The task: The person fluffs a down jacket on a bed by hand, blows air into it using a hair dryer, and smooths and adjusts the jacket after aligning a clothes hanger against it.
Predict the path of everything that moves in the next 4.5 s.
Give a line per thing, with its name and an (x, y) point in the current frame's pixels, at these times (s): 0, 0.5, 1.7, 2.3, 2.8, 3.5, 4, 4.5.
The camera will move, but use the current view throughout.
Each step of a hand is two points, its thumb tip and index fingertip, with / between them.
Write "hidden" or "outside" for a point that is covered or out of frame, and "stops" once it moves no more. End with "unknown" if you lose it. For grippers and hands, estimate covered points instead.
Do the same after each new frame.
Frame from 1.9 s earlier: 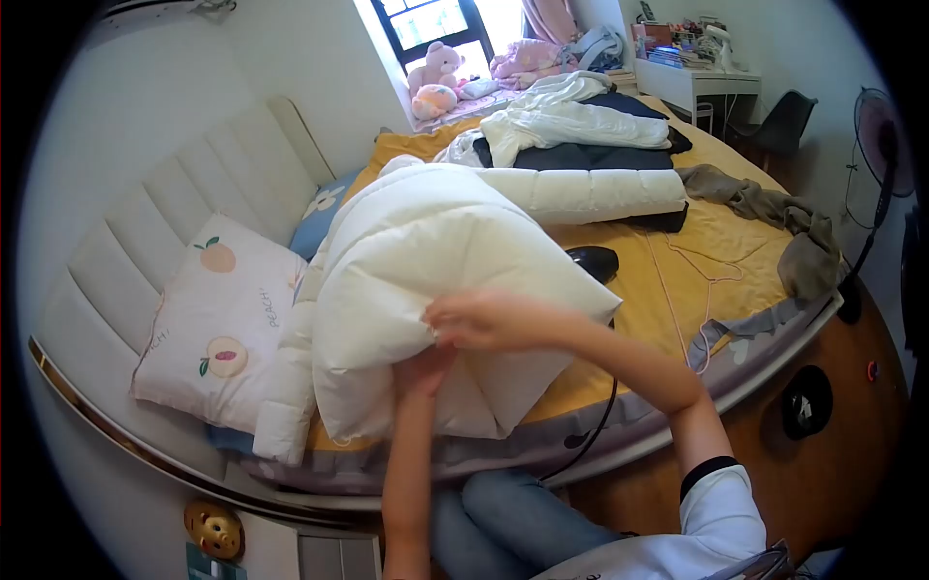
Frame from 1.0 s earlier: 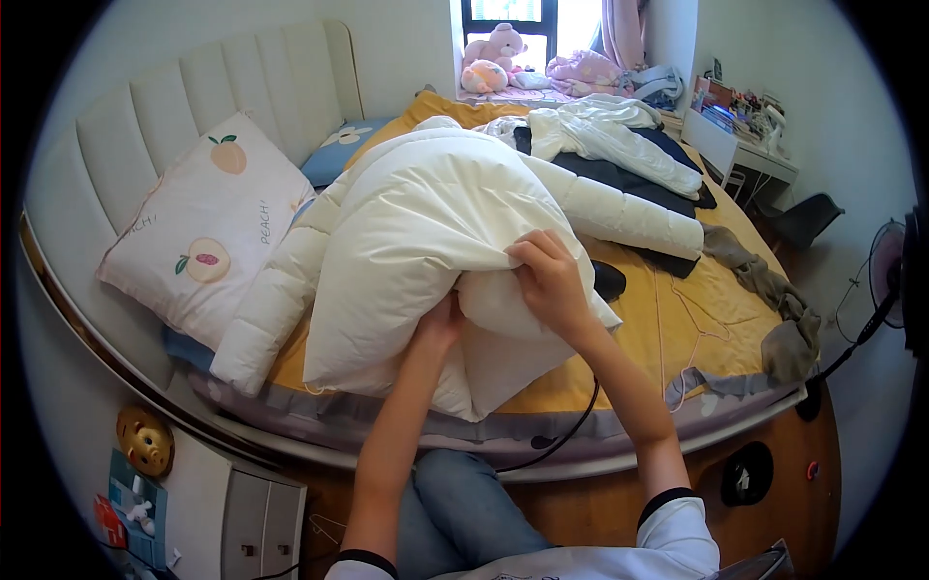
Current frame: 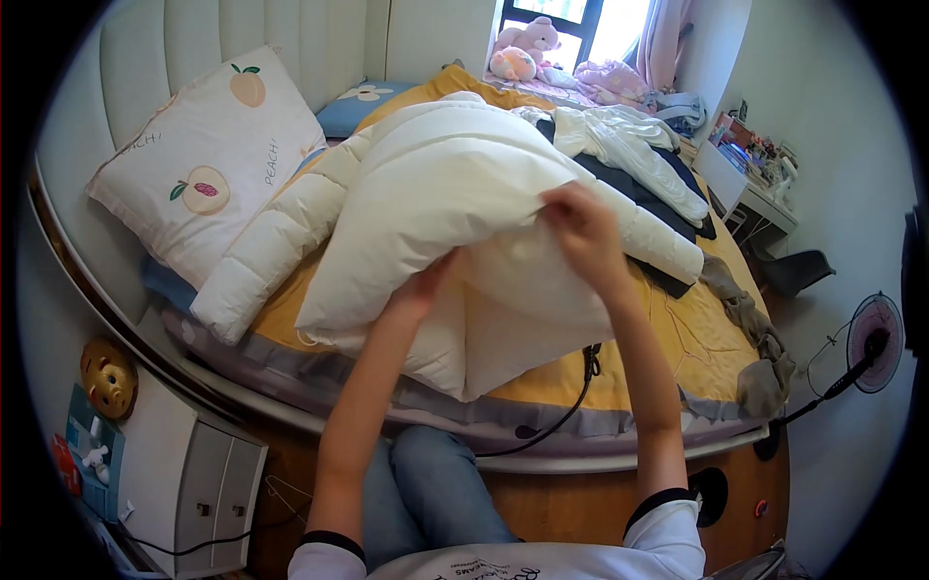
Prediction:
white down jacket: (464, 217) (430, 233) (403, 230) (415, 220) (443, 233) (453, 234) (466, 231) (464, 229)
left hand: (411, 228)/(434, 220) (332, 312)/(351, 281) (353, 269)/(367, 250) (351, 280)/(364, 260) unknown
right hand: (549, 210)/(543, 201) (375, 260)/(353, 218) (358, 256)/(345, 226) (310, 267)/(296, 253) (351, 295)/(341, 285) (345, 288)/(336, 278) (330, 289)/(323, 283) (355, 284)/(356, 282)

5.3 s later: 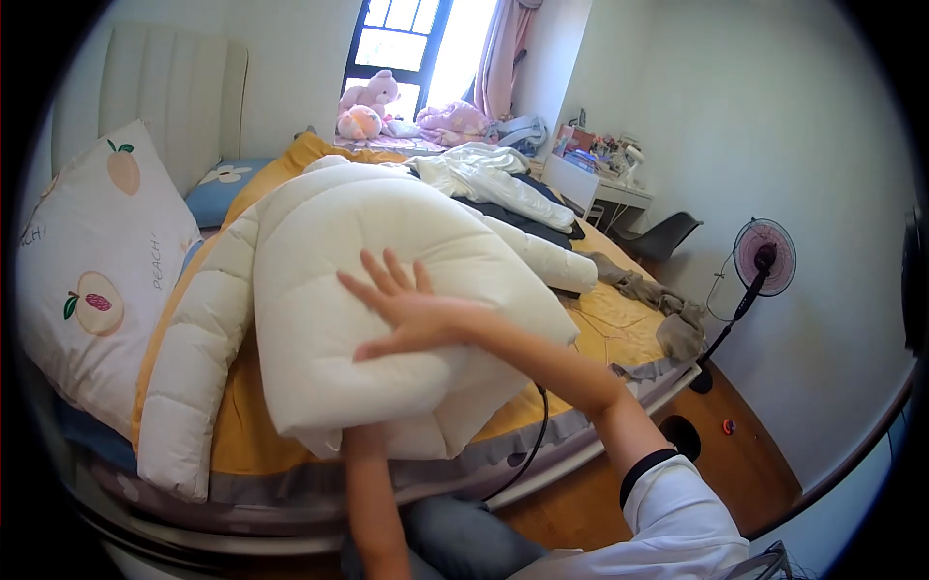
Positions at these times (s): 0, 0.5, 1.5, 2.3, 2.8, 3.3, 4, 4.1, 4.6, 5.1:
white down jacket: (399, 283) (384, 286) (385, 301) (416, 295) (388, 297) (395, 281) (394, 303) (399, 295) (394, 296) (397, 283)
left hand: (347, 346)/(346, 325) (326, 347)/(340, 317) (399, 385)/(368, 361) (378, 401)/(362, 390) (326, 449)/(319, 434) (337, 387)/(338, 379) (403, 451)/(395, 435) (404, 441)/(393, 427) (344, 426)/(355, 408) (329, 415)/(327, 399)
right hand: (359, 354)/(349, 271) (349, 340)/(336, 309) (444, 414)/(419, 406) (454, 391)/(440, 376) (368, 439)/(353, 403) (374, 382)/(366, 349) (423, 431)/(407, 401) (418, 443)/(400, 423) (380, 416)/(365, 386) (411, 354)/(407, 331)

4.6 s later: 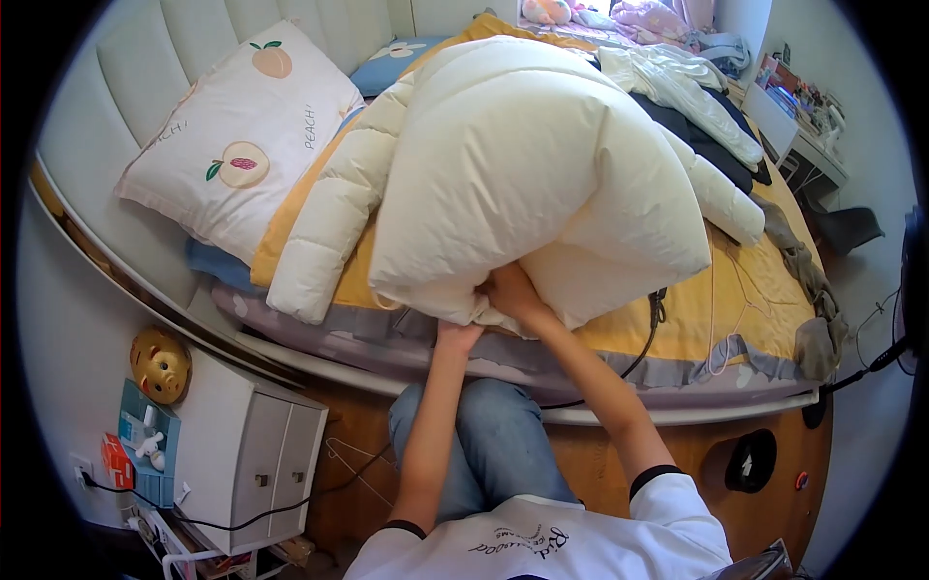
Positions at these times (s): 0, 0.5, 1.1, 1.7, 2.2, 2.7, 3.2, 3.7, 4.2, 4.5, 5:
white down jacket: (530, 174) (533, 162) (518, 162) (509, 168) (504, 168) (531, 165) (536, 169) (533, 172) (535, 173) (541, 166) (542, 177)
left hand: (446, 286)/(463, 273) (438, 273)/(444, 259) (437, 262)/(433, 257) (444, 272)/(446, 261) (439, 264)/(442, 254) (442, 268)/(441, 258) (434, 268)/(445, 260) (427, 270)/(440, 263) (430, 275)/(447, 264) (418, 278)/(436, 267) (419, 275)/(436, 265)
right hand: (481, 287)/(478, 255) (523, 234)/(529, 211) (480, 250)/(500, 221) (476, 268)/(491, 237) (486, 249)/(491, 230) (500, 260)/(498, 240) (464, 256)/(464, 232) (456, 275)/(453, 251) (445, 275)/(445, 248) (468, 246)/(472, 220) (480, 236)/(490, 203)

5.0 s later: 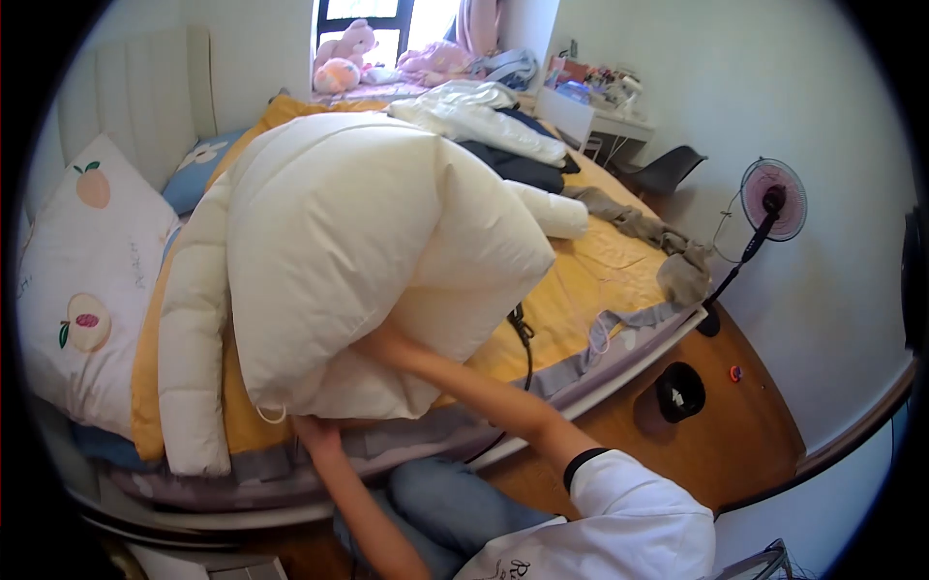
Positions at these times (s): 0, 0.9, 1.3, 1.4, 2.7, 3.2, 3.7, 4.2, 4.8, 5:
white down jacket: (370, 254) (355, 270) (365, 249) (376, 249) (370, 259) (369, 249) (374, 250) (356, 252) (479, 255) (477, 260)
black hair dryer: (515, 315) (515, 315) (515, 315) (515, 315) (515, 315) (515, 315) (515, 315) (515, 315) (500, 254) (493, 255)
left hand: (291, 394)/(300, 377) (345, 387)/(367, 365) (344, 394)/(355, 379) (365, 409)/(375, 400) (360, 342)/(358, 337) (404, 327)/(394, 321) (428, 327)/(413, 318) (364, 315)/(351, 301) (489, 360)/(468, 351) (572, 360)/(574, 324)
right hand: (335, 336)/(332, 299) (379, 402)/(355, 359) (390, 351)/(373, 333) (412, 370)/(397, 354) (450, 328)/(429, 327) (420, 337)/(416, 320) (444, 330)/(424, 325) (442, 321)/(433, 311) (501, 284)/(508, 276) (483, 282)/(481, 281)

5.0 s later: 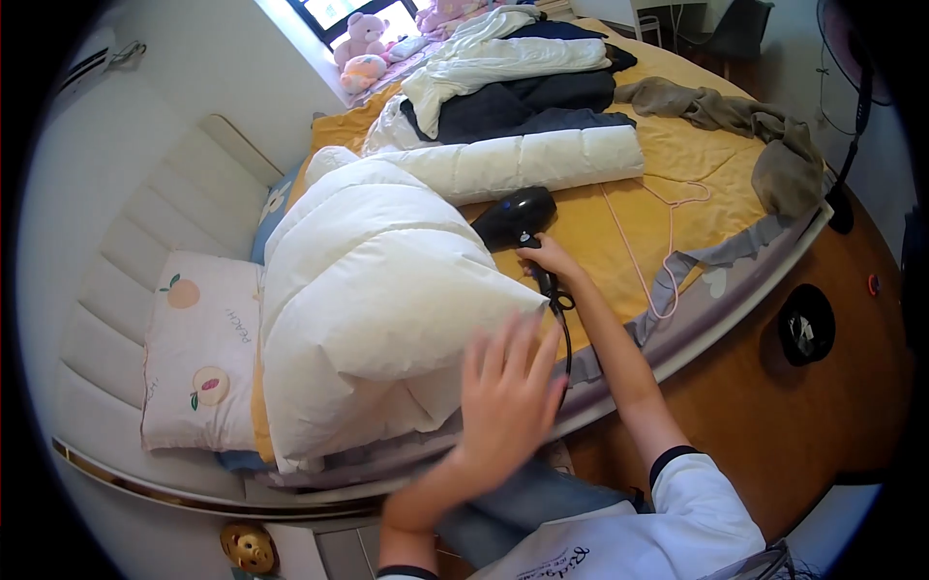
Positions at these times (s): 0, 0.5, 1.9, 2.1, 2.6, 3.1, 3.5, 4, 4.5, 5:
white down jacket: (385, 297) (359, 281) (367, 280) (358, 287) (353, 300) (353, 300) (353, 300) (349, 296) stops
black hair dryer: (518, 217) (541, 206) (522, 323) (537, 329) (522, 323) (522, 322) (519, 321) (489, 238) stops
left hand: (550, 374)/(544, 331) (307, 268)/(310, 264) (527, 253)/(536, 243) (544, 261)/(543, 254) (454, 549)/(498, 553) outside unknown
right hand: (517, 250)/(522, 246) (540, 251)/(543, 246) (473, 291)/(468, 279) (489, 290)/(485, 277) (482, 289)/(480, 274) (484, 281)/(485, 264) (479, 275)/(479, 258) (458, 353)/(452, 341) (439, 349)/(441, 328) (443, 358)/(443, 327)

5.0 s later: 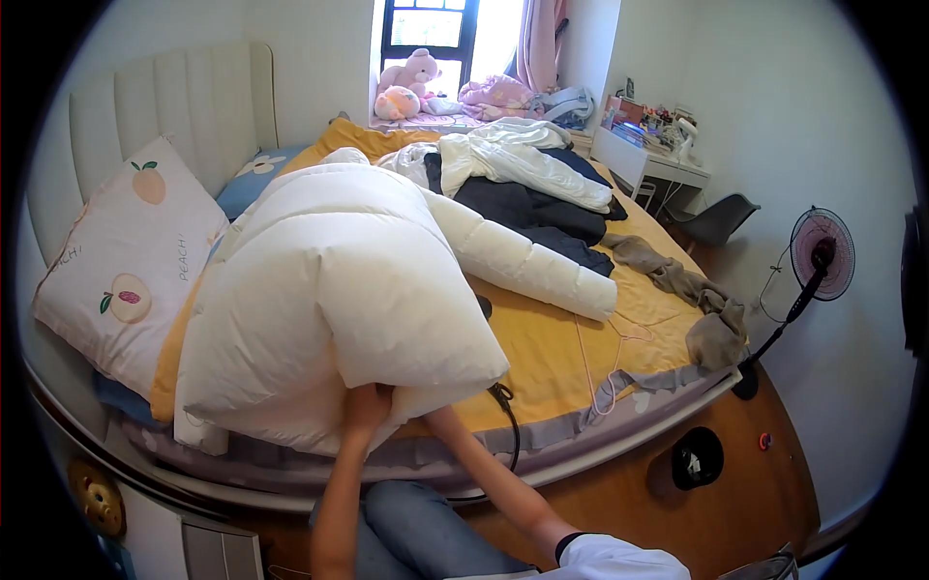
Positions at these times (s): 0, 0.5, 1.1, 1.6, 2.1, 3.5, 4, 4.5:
left hand: (391, 381)/(384, 369) (375, 378)/(369, 364) (371, 367)/(366, 351) (379, 372)/(373, 361) (387, 390)/(384, 387) (395, 392)/(384, 388) (397, 392)/(385, 390) (393, 391)/(384, 398)

